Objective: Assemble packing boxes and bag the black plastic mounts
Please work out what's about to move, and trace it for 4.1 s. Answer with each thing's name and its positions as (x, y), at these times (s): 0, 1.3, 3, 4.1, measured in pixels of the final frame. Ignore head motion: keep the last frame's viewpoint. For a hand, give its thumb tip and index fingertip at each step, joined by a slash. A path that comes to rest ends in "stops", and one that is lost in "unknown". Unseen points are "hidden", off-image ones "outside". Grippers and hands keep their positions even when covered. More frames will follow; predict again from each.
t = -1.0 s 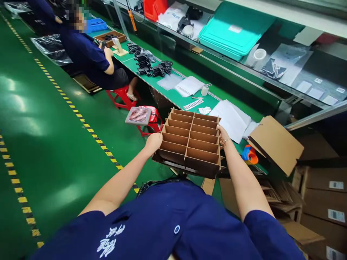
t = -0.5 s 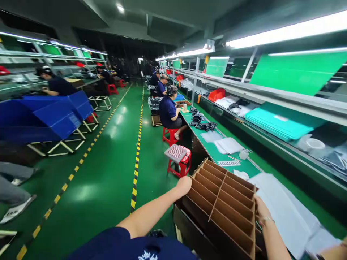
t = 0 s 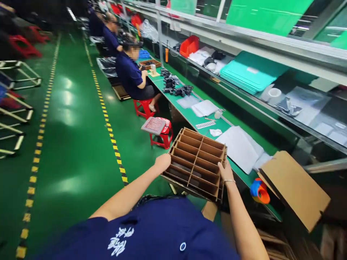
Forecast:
open cardboard box: (186, 180) (186, 180) (191, 164) (202, 171)

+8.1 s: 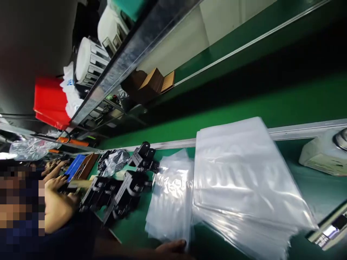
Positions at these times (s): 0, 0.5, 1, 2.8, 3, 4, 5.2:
black plastic mount: hidden hidden hidden (82, 200) (133, 219) (149, 241) (145, 250)

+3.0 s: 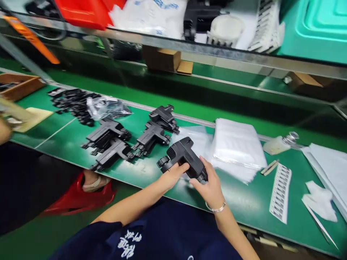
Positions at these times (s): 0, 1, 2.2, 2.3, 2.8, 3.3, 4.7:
black plastic mount: (183, 157) (197, 171) (198, 175) (197, 179) (195, 186) (191, 172) (191, 157)
left hand: (186, 163)/(190, 158) (191, 160)/(192, 160) (188, 181)/(191, 164) (188, 176)/(189, 162) (185, 195)/(191, 178) (185, 169)/(183, 157) (177, 142)/(182, 148)
right hand: (193, 179)/(200, 158) (219, 183)/(217, 174) (221, 188)/(223, 180) (220, 192)/(219, 184) (218, 181)/(213, 181) (221, 180)/(215, 175) (199, 195)/(194, 181)

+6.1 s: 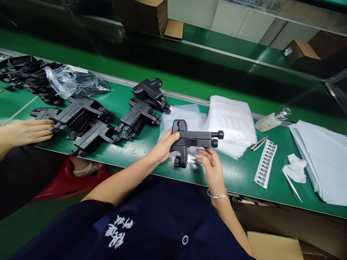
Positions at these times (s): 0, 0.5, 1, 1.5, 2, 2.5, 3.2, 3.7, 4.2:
black plastic mount: (191, 141) (195, 147) (195, 147) (187, 141) (196, 147) (196, 157) (193, 157) (182, 156) hidden
strip of barcode labels: (266, 163) (266, 163) (266, 163) (266, 163) (266, 163) (266, 163) (266, 163) (266, 163) (261, 171)
left hand: (180, 132)/(183, 129) (185, 142)/(185, 131) (186, 149)/(185, 131) (175, 130)/(178, 128) (184, 138)/(186, 127) (192, 143)/(197, 134) (178, 143)/(185, 149) (182, 137)/(189, 144) unknown
right hand: (203, 158)/(203, 148) (214, 152)/(212, 154) (215, 151)/(211, 158) (206, 156)/(203, 146) (210, 154)/(209, 145) (210, 156)/(202, 153) (212, 160)/(209, 154) (197, 168)/(204, 152) (256, 190)/(261, 194)

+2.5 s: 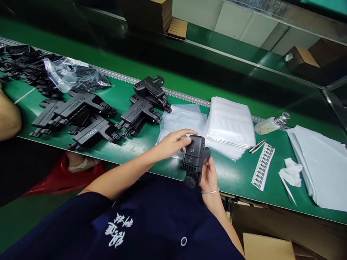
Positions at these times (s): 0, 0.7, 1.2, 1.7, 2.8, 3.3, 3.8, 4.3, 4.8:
black plastic mount: (195, 157) (192, 158) (181, 156) hidden (186, 145) (182, 144) (185, 153) stops
strip of barcode labels: (263, 167) (263, 167) (263, 167) (259, 173) (254, 170) (251, 165) stops
small barcode sticker: hidden hidden hidden hidden (249, 194) (239, 174) (189, 155) stops
left hand: (192, 144)/(197, 135) (178, 143)/(185, 149) (183, 137)/(189, 144) unknown
right hand: (209, 157)/(201, 154) (212, 161)/(209, 154) (197, 168)/(204, 153) (253, 192)/(257, 196) (258, 202)/(255, 201) (244, 176)/(240, 179) (193, 151)/(194, 157) stops

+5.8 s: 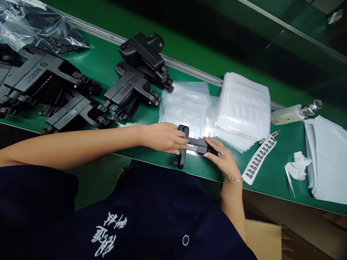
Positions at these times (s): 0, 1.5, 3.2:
black plastic mount: (192, 146) (209, 145) (237, 177)
left hand: (182, 154)/(189, 153) (175, 148)/(178, 147) (177, 146)/(176, 149)
right hand: (203, 153)/(203, 138) (223, 153)/(216, 144) (243, 178)/(233, 166)

